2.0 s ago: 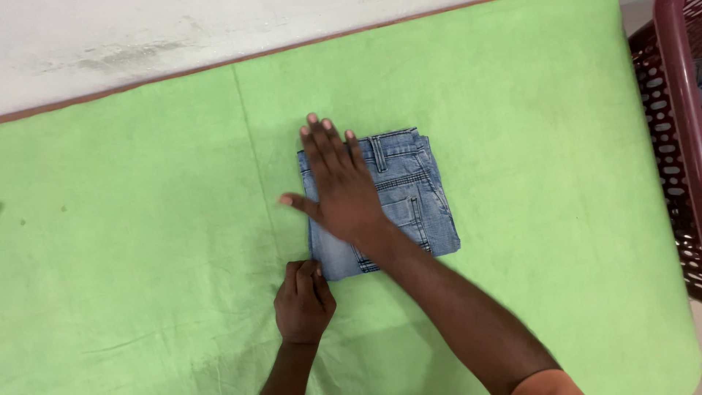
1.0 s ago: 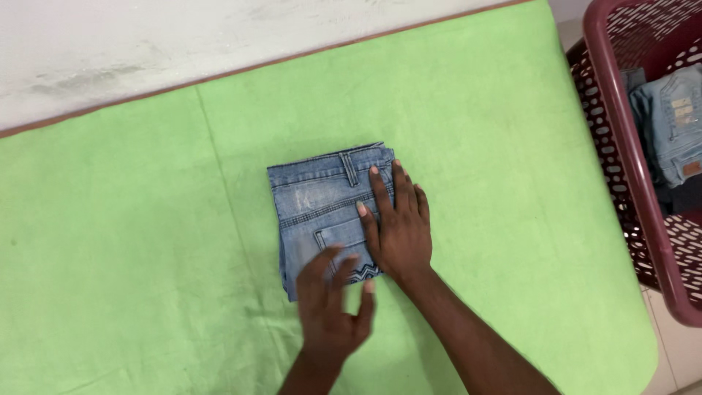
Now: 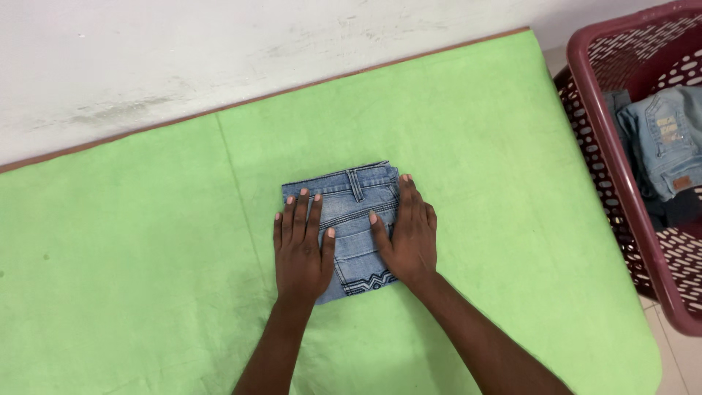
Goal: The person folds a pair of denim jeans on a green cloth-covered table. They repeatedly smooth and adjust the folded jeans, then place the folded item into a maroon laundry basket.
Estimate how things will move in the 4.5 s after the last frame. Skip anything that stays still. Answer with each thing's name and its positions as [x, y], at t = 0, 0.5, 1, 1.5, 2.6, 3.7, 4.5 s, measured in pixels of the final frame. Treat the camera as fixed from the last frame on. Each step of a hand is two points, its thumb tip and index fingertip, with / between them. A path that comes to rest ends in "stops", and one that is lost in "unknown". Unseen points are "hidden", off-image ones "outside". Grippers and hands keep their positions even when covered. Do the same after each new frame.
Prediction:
folded blue denim jeans: [351, 233] [351, 241] [351, 215] [355, 254] [352, 244] stops
left hand: [329, 228]/[315, 196] [316, 229]/[296, 209] [300, 254]/[295, 216] [351, 308]/[332, 273] [354, 247]/[340, 217] [368, 247]/[349, 214] [322, 184]/[292, 154]
right hand: [375, 213]/[407, 175] [382, 223]/[382, 207] [417, 219]/[415, 185] [405, 292]/[409, 255] [383, 271]/[394, 230] [369, 219]/[387, 183] [368, 213]/[385, 179]

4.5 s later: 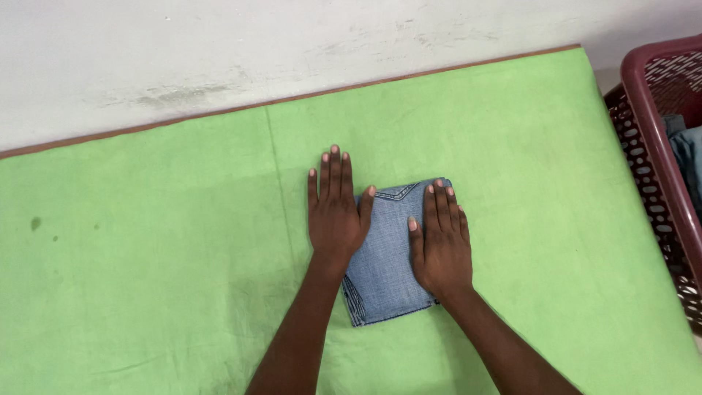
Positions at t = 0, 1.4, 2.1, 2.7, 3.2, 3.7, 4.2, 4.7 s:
left hand: [369, 189]/[341, 158] [335, 231]/[321, 230] [321, 221]/[318, 221] [329, 238]/[331, 237] [337, 262]/[326, 247] [339, 273]/[322, 254] [357, 291]/[329, 263] [326, 231]/[314, 239]
right hand: [415, 221]/[433, 187] [411, 224]/[430, 189] [449, 200]/[458, 203] [456, 224]/[453, 224] [464, 232]/[456, 236] [460, 256]/[452, 249] [457, 284]/[473, 249] [458, 205]/[469, 198]

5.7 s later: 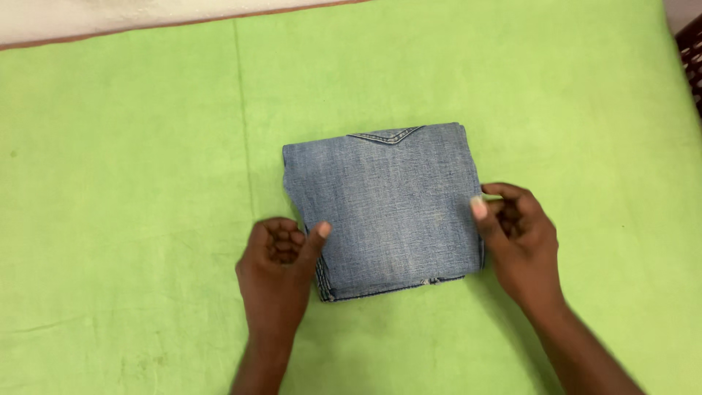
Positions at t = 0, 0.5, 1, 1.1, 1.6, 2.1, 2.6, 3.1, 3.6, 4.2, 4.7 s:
left hand: [325, 229]/[298, 231] [323, 279]/[321, 275] [344, 280]/[327, 291] [348, 279]/[319, 270] [385, 180]/[365, 141] [339, 178]/[312, 142] [348, 193]/[317, 147] [356, 177]/[328, 137] [449, 182]/[410, 135] [299, 190]/[278, 156] [296, 190]/[278, 155]
right hand: [478, 209]/[486, 198] [482, 263]/[467, 271] [477, 261]/[479, 275] [477, 259]/[491, 249] [367, 190]/[395, 135] [439, 160]/[452, 121] [279, 270]/[306, 165] [409, 192]/[442, 131] [425, 190]/[437, 134] [392, 196]/[421, 136] [365, 206]/[384, 139]

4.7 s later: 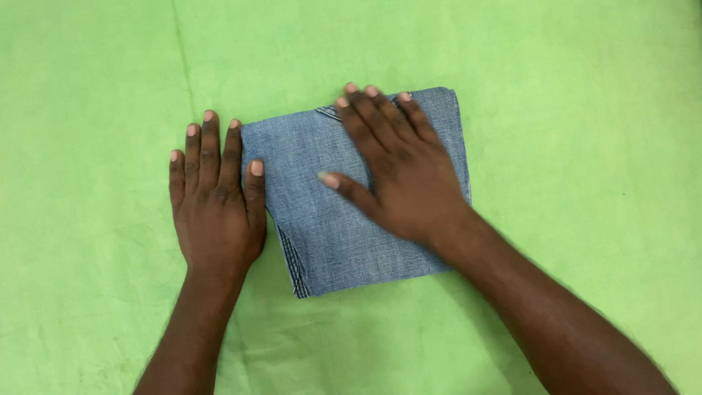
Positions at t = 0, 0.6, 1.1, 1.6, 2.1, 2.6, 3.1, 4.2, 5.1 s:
left hand: [253, 163]/[232, 126] [379, 144]/[344, 89] [316, 163]/[286, 120] [317, 160]/[287, 117] [319, 158]/[287, 116] [328, 159]/[294, 116] [311, 185]/[300, 139] [301, 239]/[278, 232] [295, 222]/[285, 215]
right hand: [328, 177]/[346, 102] [387, 145]/[412, 84] [329, 199]/[360, 104] [343, 177]/[363, 93] [391, 133]/[398, 82] [388, 149]/[396, 89] [417, 168]/[415, 132] [434, 215]/[447, 202] [433, 196]/[438, 188]

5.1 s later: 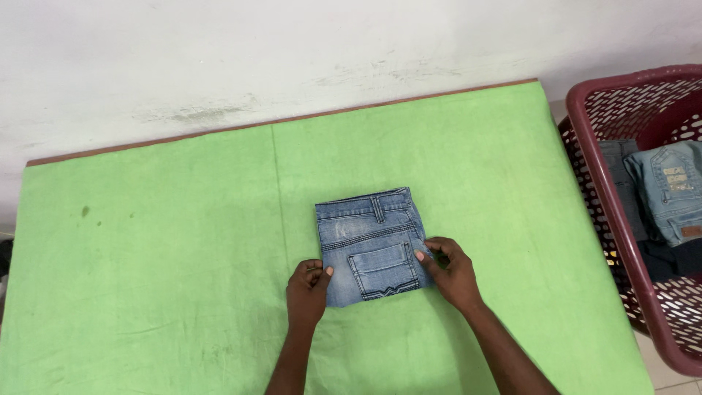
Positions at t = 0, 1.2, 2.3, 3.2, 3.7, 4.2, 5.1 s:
left hand: [331, 269]/[323, 264] [363, 223]/[351, 199] [356, 223]/[350, 198] [358, 222]/[352, 198] [328, 216]/[318, 214] [334, 213]/[331, 203] [326, 205]/[322, 204]
right hand: [423, 252]/[427, 246] [347, 207]/[364, 167] [347, 265]/[357, 210] [351, 268]/[367, 224] [398, 211]/[410, 201] [400, 213]/[406, 199] [404, 200]/[407, 193]

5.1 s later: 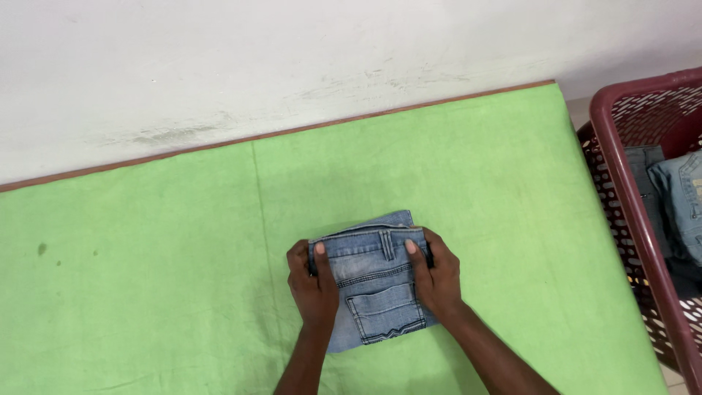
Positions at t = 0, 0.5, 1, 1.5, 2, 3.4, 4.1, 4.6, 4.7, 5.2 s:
folded blue denim jeans: [371, 284] [374, 280] [374, 280] [374, 280] [374, 280] [374, 280] [374, 280] [374, 280] [374, 280] [385, 284]
left hand: [320, 249]/[315, 244] [318, 230]/[320, 243] [376, 276]/[362, 244] [378, 268]/[361, 238] [340, 235]/[336, 223] [317, 311]/[318, 310] [325, 318]/[317, 309] [354, 275]/[333, 247] [347, 271]/[325, 245] [354, 263]/[319, 236]
right hand: [412, 244]/[414, 232] [402, 220]/[409, 223] [381, 278]/[394, 242] [386, 266]/[401, 230] [386, 263]/[400, 229] [381, 262]/[398, 230] [382, 260]/[396, 228] [381, 259]/[398, 226] [381, 258]/[399, 224] [411, 258]/[421, 228]

